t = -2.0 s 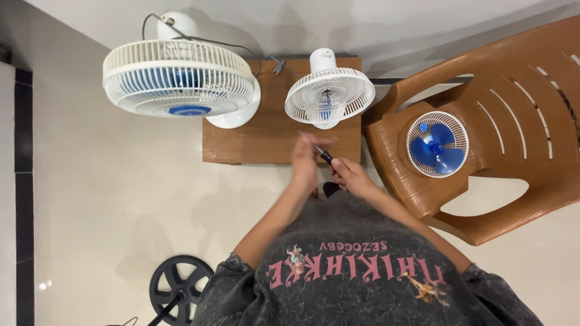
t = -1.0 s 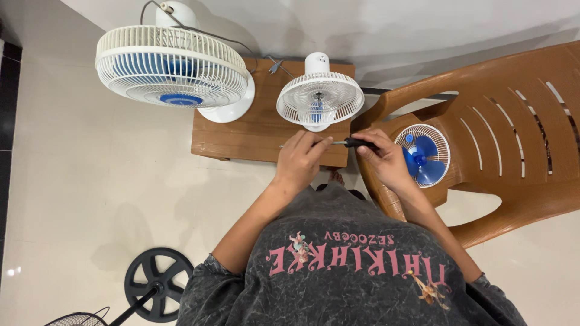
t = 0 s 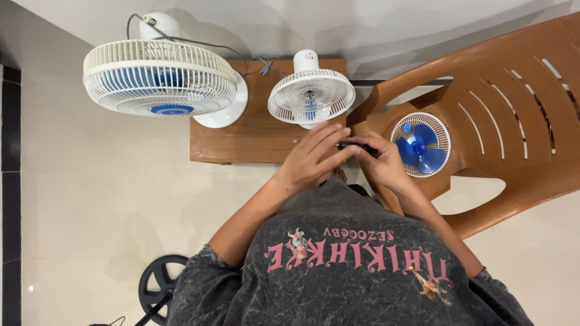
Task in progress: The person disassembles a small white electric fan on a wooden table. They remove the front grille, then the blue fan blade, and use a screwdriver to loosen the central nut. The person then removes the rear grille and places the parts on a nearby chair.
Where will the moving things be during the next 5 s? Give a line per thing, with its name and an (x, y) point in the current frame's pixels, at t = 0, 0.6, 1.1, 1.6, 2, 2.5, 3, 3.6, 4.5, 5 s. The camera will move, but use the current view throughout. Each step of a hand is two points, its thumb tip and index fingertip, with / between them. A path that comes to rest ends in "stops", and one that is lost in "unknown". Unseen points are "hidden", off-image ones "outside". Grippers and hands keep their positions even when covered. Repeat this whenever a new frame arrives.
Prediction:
black-handled screwdriver: (344, 145) (335, 144) (339, 142) (337, 142) (331, 131) (316, 103) (318, 101) (318, 101) (317, 107) (319, 108)
small white fan with rear grille: (310, 93) (310, 93) (310, 93) (310, 93) (300, 95) (309, 81) (310, 81) (310, 81) (311, 88) (313, 88)
left hand: (335, 155)/(349, 141) (304, 122)/(310, 102) (330, 141)/(331, 136) (316, 129)/(297, 102) (271, 90)/(267, 77) (275, 77)/(272, 76) (278, 76)/(275, 74) (278, 77)/(276, 76) (279, 92)/(279, 84) (282, 99)/(282, 88)
right hand: (352, 150)/(348, 140) (346, 149)/(340, 142) (347, 146)/(340, 140) (349, 144)/(343, 148) (335, 138)/(335, 137) (318, 109)/(319, 102) (320, 106)/(321, 100) (320, 105)/(321, 102) (315, 111)/(322, 105) (316, 112)/(323, 110)

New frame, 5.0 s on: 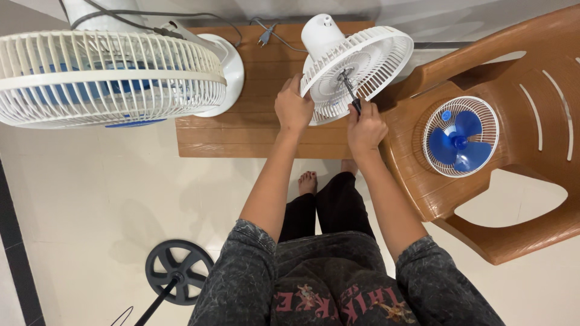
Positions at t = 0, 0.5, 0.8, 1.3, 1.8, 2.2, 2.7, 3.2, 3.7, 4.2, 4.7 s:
left hand: (305, 90)/(305, 76) (304, 90)/(306, 80) (305, 93)/(304, 81) (315, 123)/(303, 118) (351, 106)/(353, 113) (352, 106)/(360, 109) (355, 112)/(361, 117) (354, 113)/(358, 120) (356, 112)/(363, 116) stops
right hand: (349, 106)/(360, 102) (350, 107)/(361, 107) (351, 103)/(355, 105) (350, 107)/(353, 106) (354, 115)/(359, 111) (362, 115)/(361, 119) (364, 125)/(360, 123) (360, 126)/(364, 125) (354, 125)/(366, 121) (359, 124)/(366, 123) (354, 126)/(363, 122)

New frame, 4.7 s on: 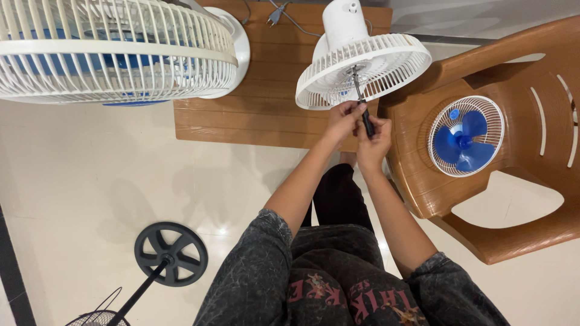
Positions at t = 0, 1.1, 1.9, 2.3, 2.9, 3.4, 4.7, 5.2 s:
black-handled screwdriver: (362, 102) (368, 105) (418, 122) (452, 66) (443, 68) (464, 87) (458, 62) (461, 91)
small white fan with rear grille: (357, 65) (357, 65) (357, 65) (364, 68) (361, 70) (362, 67) (357, 71) (356, 83)
left hand: (365, 104)/(365, 110) (354, 91)/(358, 87) (336, 118)/(334, 116) (299, 99)/(307, 99) (302, 98)/(307, 98) (290, 104)/(292, 99) (300, 88)/(297, 96) (288, 112)/(290, 108)
right hand: (360, 120)/(370, 118) (366, 121)/(375, 121) (406, 126)/(402, 127) (434, 76)/(439, 65) (424, 81)/(425, 73) (418, 89)/(443, 84) (417, 74)/(433, 76) (428, 96)/(438, 93)

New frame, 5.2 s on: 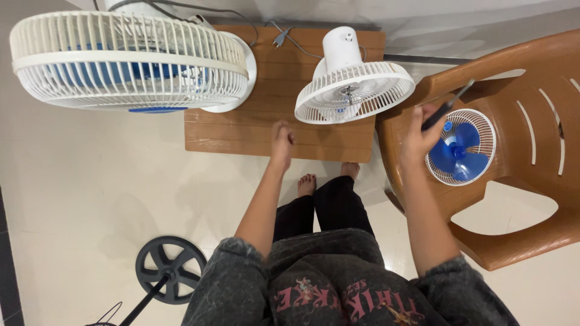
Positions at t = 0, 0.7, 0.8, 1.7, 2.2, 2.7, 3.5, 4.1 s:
black-handled screwdriver: (448, 105) (345, 182) (348, 188) (378, 199) (391, 189) (391, 184) (394, 181) (359, 156)
small metal screw: hidden (308, 156) (315, 161) (345, 164) (354, 157) (356, 146) (356, 150) hidden
left hand: (288, 127)/(289, 124) (301, 143)/(313, 152) (307, 149)/(321, 157) (341, 166)/(349, 162) (347, 157)/(357, 153) (349, 150)/(354, 148) (352, 151)/(357, 144) (345, 133)/(351, 130)
right hand: (417, 110)/(427, 107) (348, 197)/(349, 189) (351, 203)/(352, 193) (385, 213)/(385, 194) (398, 199)/(397, 182) (396, 195)/(398, 180) (400, 192)/(402, 177) (360, 163)/(356, 160)

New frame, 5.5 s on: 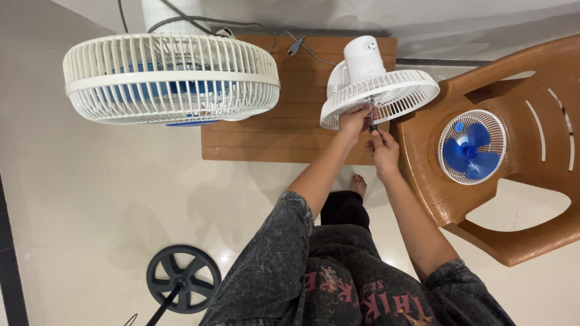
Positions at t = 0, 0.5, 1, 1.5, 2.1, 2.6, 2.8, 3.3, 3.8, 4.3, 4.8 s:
left hand: (370, 107)/(372, 108) (369, 107)/(371, 107) (367, 106)/(368, 107) (332, 123)/(311, 107) (327, 117)/(330, 97) (325, 122)/(329, 100) stops
right hand: (374, 134)/(371, 132) (374, 132)/(372, 131) (378, 130)/(371, 133) (378, 130)/(373, 138) (380, 127)/(376, 133) (376, 133)/(383, 131) (375, 132)/(380, 130) (377, 125)/(382, 126) (380, 123)/(377, 127) (377, 129)/(378, 130) (371, 128)/(372, 130)

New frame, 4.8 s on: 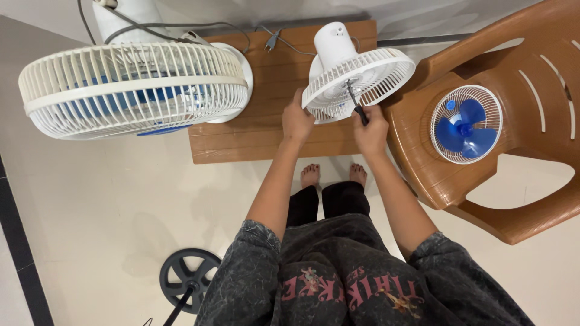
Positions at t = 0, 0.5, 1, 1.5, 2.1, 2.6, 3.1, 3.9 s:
black-handled screwdriver: (358, 108) (358, 105) (359, 106) (358, 107) (357, 105) (356, 108) (362, 125) (361, 105)
right hand: (356, 111)/(358, 113) (355, 112)/(361, 109) (355, 108)/(354, 110) (353, 111)/(355, 111) (356, 108)/(359, 108) (361, 106)/(352, 114) (359, 128)/(362, 124) (357, 110)/(362, 106)

